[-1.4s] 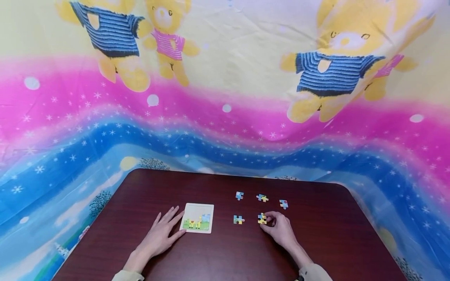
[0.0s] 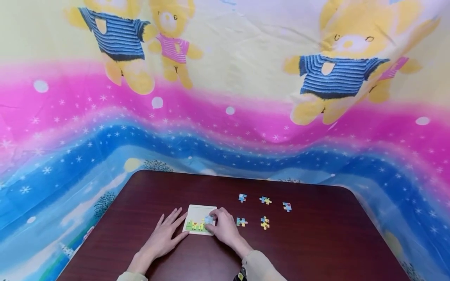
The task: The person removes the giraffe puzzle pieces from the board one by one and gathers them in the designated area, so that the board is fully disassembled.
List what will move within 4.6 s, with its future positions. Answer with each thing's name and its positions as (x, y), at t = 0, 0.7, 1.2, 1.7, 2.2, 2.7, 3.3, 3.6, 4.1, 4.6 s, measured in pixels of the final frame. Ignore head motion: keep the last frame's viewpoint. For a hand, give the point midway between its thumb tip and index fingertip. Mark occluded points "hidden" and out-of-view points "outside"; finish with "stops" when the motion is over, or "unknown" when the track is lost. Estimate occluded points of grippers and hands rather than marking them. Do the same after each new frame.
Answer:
light blue edge puzzle piece: (209, 220) (208, 220) (208, 221) (208, 220) (224, 213) (266, 213) (288, 227) stops
right hand: (209, 222) (209, 223) (209, 223) (211, 222) (228, 214) (270, 214) (292, 229) (295, 231) (272, 218) (219, 222)

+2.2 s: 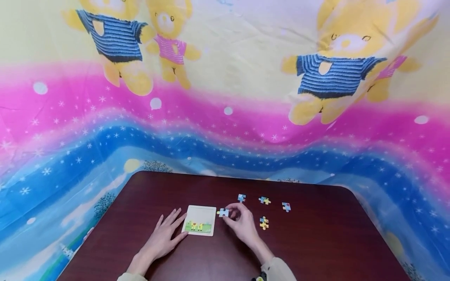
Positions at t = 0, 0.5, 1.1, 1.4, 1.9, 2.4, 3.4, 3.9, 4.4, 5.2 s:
light blue edge puzzle piece: (223, 213) (264, 213) (287, 227) stops
green corner puzzle piece with yellow patch: (189, 226) (189, 226) (189, 226) (189, 226) (189, 226) (189, 226) (190, 229) (190, 228) (191, 230) (219, 233)
right hand: (227, 214) (269, 215) (292, 229) (294, 231) (271, 219) (217, 222) (192, 232) (191, 232) (192, 234) (220, 236)

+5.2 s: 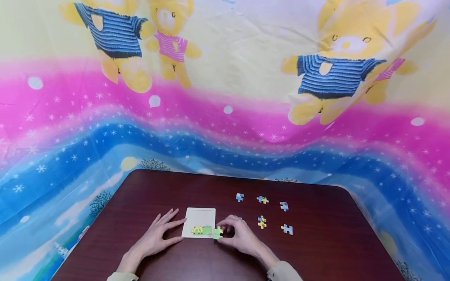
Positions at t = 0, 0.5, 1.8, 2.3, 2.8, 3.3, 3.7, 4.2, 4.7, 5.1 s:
green corner puzzle piece with yellow patch: (218, 233) (234, 246) (239, 255) stops
yellow and green giraffe legs puzzle piece: (198, 230) (198, 230) (198, 230) (199, 230) (199, 230) (198, 232) (203, 229) (232, 233) (261, 251) (263, 253)
right hand: (219, 235) (233, 248) (208, 231) (200, 232) (200, 233) (200, 234) (205, 233) (234, 236) (263, 253) (263, 252)

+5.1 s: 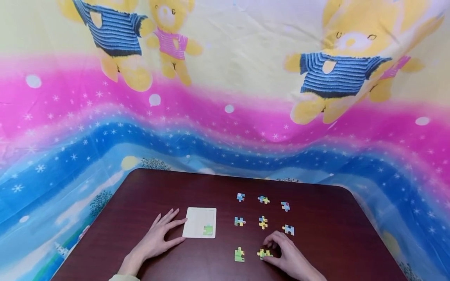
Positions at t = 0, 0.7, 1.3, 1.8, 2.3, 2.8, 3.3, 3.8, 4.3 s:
green corner puzzle piece: (208, 230) (208, 230) (209, 229) (206, 229) (205, 230) (207, 231) (216, 230) (244, 238) (283, 255)
right hand: (264, 253) (218, 231) (208, 232) (210, 233) (205, 234) (207, 234) (217, 231) (245, 240) (284, 258)

